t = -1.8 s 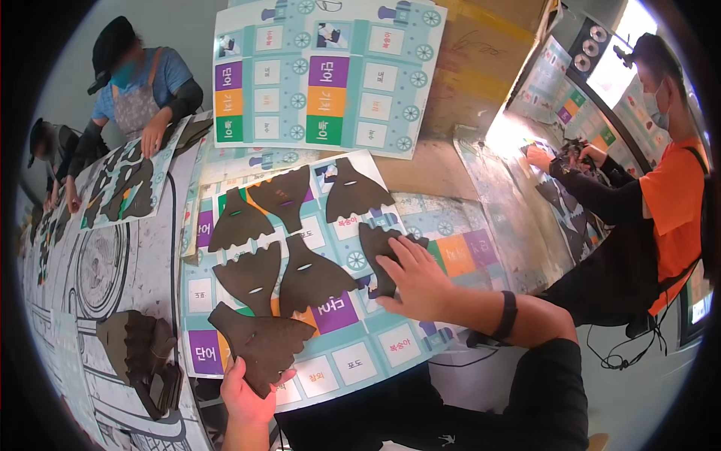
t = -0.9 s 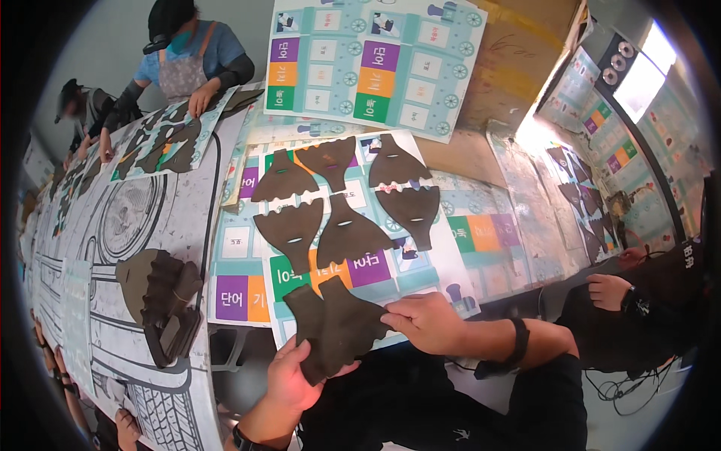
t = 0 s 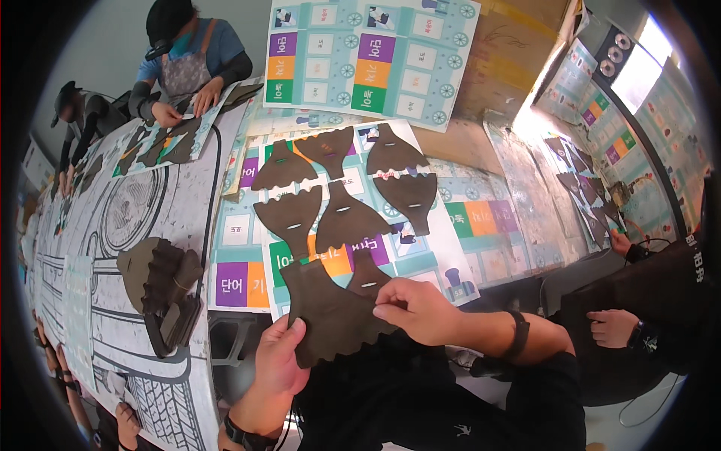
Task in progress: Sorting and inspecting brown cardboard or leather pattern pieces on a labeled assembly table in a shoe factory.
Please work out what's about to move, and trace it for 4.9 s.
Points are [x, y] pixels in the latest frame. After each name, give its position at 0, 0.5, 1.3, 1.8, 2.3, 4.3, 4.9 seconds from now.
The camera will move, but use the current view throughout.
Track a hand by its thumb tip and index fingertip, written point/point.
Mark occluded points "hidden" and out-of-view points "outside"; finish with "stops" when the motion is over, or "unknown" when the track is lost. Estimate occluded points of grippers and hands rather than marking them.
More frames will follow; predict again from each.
printed sheet carrying slotted brown pieces: [351, 231] [351, 231] [351, 231] [351, 231] [351, 231] [457, 215] [519, 187]
brown scalloped pattern piece: [409, 196] [409, 196] [409, 196] [409, 196] [409, 196] [512, 191] [556, 187]
brown scalloped pattern piece: [371, 280] [371, 280] [371, 280] [371, 280] [371, 280] [472, 286] [530, 245]
brown scalloped pattern piece: [338, 316] [467, 283] [452, 247] [445, 247] [442, 254] [549, 259] [585, 243]
brown scalloped pattern piece: [306, 316] [278, 304] [300, 289] [306, 285] [309, 290] [436, 268] [506, 216]
left hand: [299, 322]/[311, 301] [245, 313]/[257, 290] [324, 340]/[316, 297] [330, 329]/[325, 288] [334, 336]/[329, 292] [419, 304]/[417, 282] [489, 237]/[494, 223]
right hand: [379, 313]/[382, 305] [490, 261]/[485, 261] [447, 313]/[446, 262] [429, 320]/[437, 263] [423, 327]/[435, 269] [498, 311]/[492, 309] [438, 334]/[435, 327]

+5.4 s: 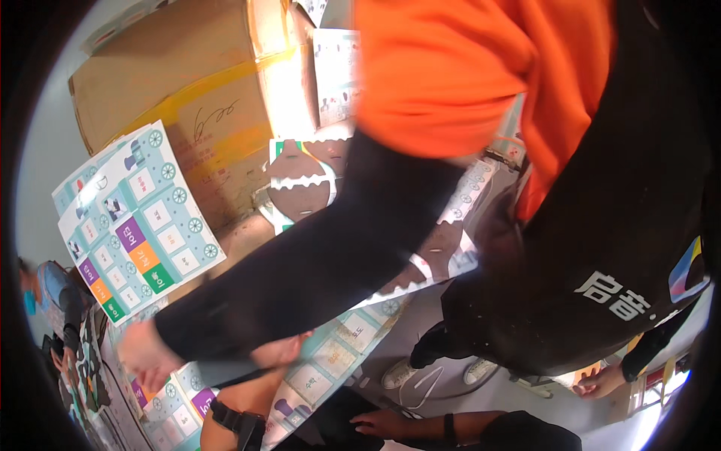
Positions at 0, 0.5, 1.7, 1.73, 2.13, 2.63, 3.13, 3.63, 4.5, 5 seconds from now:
printed sheet carrying slotted brown pieces: [355, 203] [409, 173] [356, 225] stops
brown scalloped pattern piece: [401, 190] [432, 150] hidden hidden hidden hidden hidden hidden hidden hidden
brown scalloped pattern piece: [405, 273] [446, 211] hidden hidden hidden hidden hidden hidden hidden hidden
brown scalloped pattern piece: [442, 246] [476, 175] hidden hidden hidden hidden hidden hidden hidden hidden
brown scalloped pattern piece: [346, 295] [403, 223] hidden hidden hidden hidden hidden hidden hidden hidden
left hand: [299, 301]/[303, 299] [407, 252]/[400, 239] outside outside outside outside outside outside outside outside
right hand: [357, 431]/[352, 422] [370, 422]/[363, 410] outside/[381, 444] outside/[385, 444] outside outside outside [244, 415]/[245, 416] [254, 424]/[254, 426] [253, 433]/[253, 436]

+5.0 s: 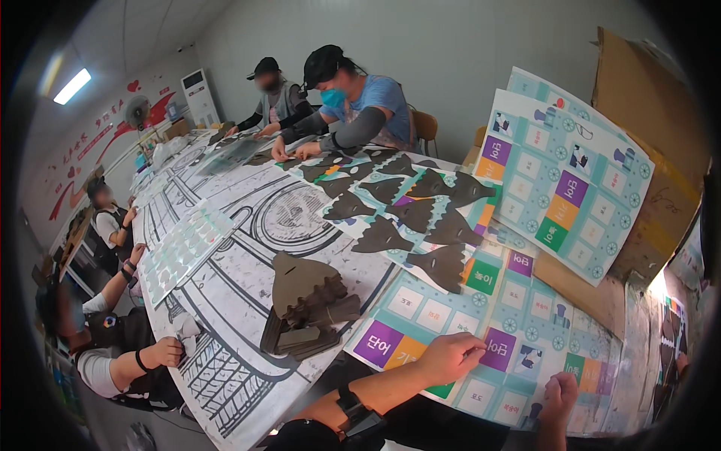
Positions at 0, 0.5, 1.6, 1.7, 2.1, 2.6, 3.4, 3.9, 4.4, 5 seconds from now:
printed sheet carrying brown pieces with white ovals: hidden hidden [224, 166] [224, 166] [221, 174] [232, 179] [401, 215] [505, 297] [527, 324] [546, 329]
left hand: [480, 353]/[482, 348] [477, 351]/[479, 346] [194, 209]/[203, 217] [195, 208]/[202, 213] [204, 215]/[210, 211] [206, 240]/[213, 236] [293, 328]/[301, 313] [411, 386]/[416, 378] [446, 401]/[450, 408] [453, 425]/[456, 426]
right hand: [554, 382]/[552, 384] [552, 378]/[550, 379] [551, 384]/[549, 383] [548, 383]/[547, 382] [549, 382]/[547, 384] [554, 384]/[551, 386] [559, 379]/[559, 379] [579, 367]/[567, 363] [581, 380]/[582, 361] [594, 376]/[594, 362]

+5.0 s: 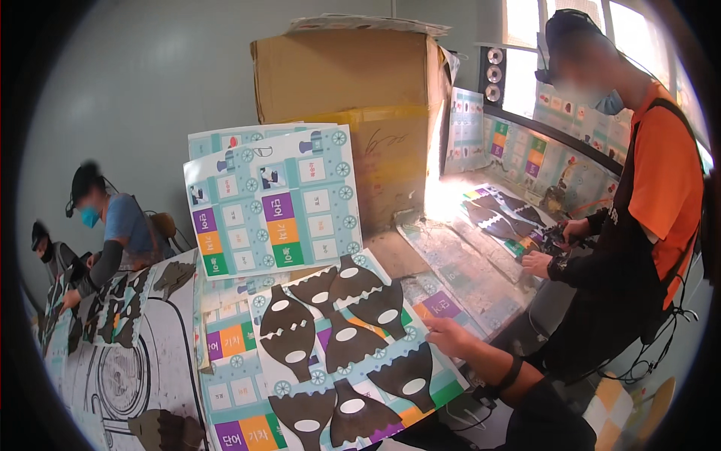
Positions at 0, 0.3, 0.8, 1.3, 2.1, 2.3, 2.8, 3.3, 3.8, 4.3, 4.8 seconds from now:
left hand: outside outside/[257, 449] [220, 377]/[228, 378] [220, 384]/[225, 385] [224, 402]/[229, 404] [225, 403]/[230, 405] [224, 397]/[229, 398] [226, 397]/[231, 398] [223, 395]/[228, 396] [230, 387]/[234, 390] [239, 376]/[245, 379]
right hand: [429, 339]/[417, 329] [429, 330]/[423, 324] [427, 329]/[424, 326] [419, 328]/[416, 325] [432, 342]/[430, 338] [431, 343]/[429, 339] [423, 340]/[421, 336] [427, 343]/[425, 338] [420, 340]/[418, 336] [426, 336]/[424, 333] [430, 320]/[430, 316]

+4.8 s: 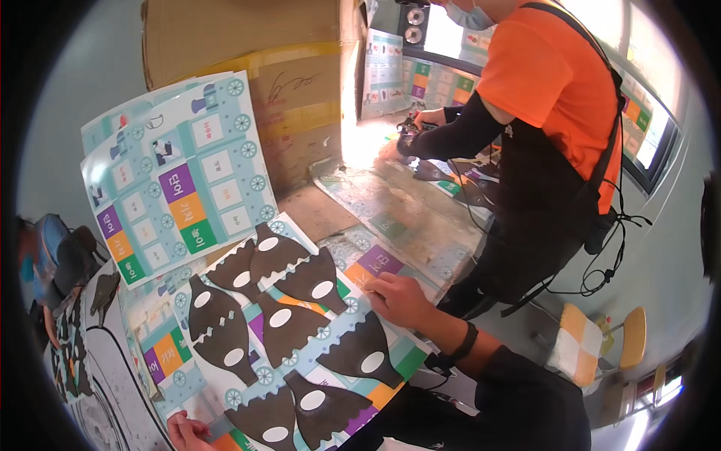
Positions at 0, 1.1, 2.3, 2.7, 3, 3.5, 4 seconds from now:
left hand: [183, 418]/[191, 418] [207, 419]/[202, 423] [192, 418]/[192, 413] [200, 405]/[197, 400] [204, 390]/[204, 390] [193, 429]/[199, 428] outside
right hand: [373, 295]/[371, 291] [376, 291]/[373, 286] [375, 294]/[370, 288] [382, 291]/[380, 286] [388, 285]/[391, 285] [388, 318]/[384, 314] [374, 330]/[371, 325]

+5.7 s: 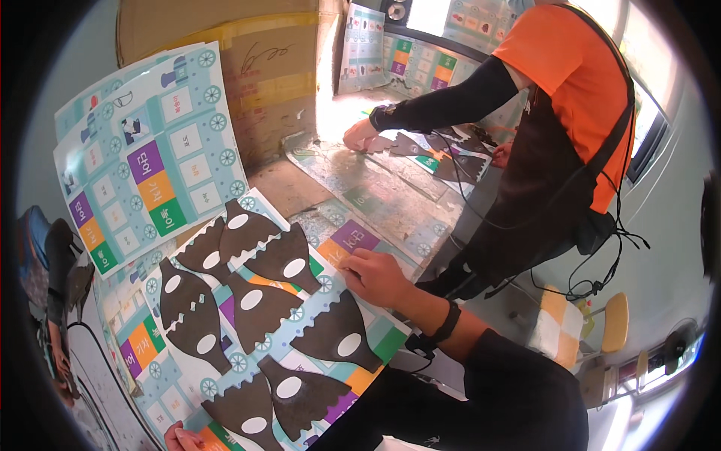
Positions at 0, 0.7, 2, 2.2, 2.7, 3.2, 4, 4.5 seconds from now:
printed sheet carrying slotted brown pieces: [434, 152] [434, 152] [434, 152] [434, 152] [426, 95] [395, 126] [237, 240] [117, 377]
brown scalloped pattern piece: hidden hidden [507, 82] [507, 82] [471, 46] [423, 38] hidden hidden
brown scalloped pattern piece: hidden hidden [537, 107] [537, 107] [544, 112] [549, 141] outside hidden
brown scalloped pattern piece: hidden hidden hidden hidden [510, 78] [486, 79] [142, 83] hidden
brown scalloped pattern piece: hidden hidden [528, 130] [528, 130] [540, 137] [541, 189] [499, 381] hidden
left hand: [177, 428]/[188, 431] [178, 425]/[189, 431] [198, 433]/[182, 426] [197, 434]/[184, 428] [180, 440]/[185, 439] [155, 441]/[161, 428] unknown
right hand: [348, 274]/[348, 270] [349, 274]/[348, 270] [449, 182]/[444, 180] [475, 151]/[459, 154] [506, 145]/[486, 141] [506, 233]/[499, 230] [444, 338]/[438, 331] [228, 449]/[200, 436]

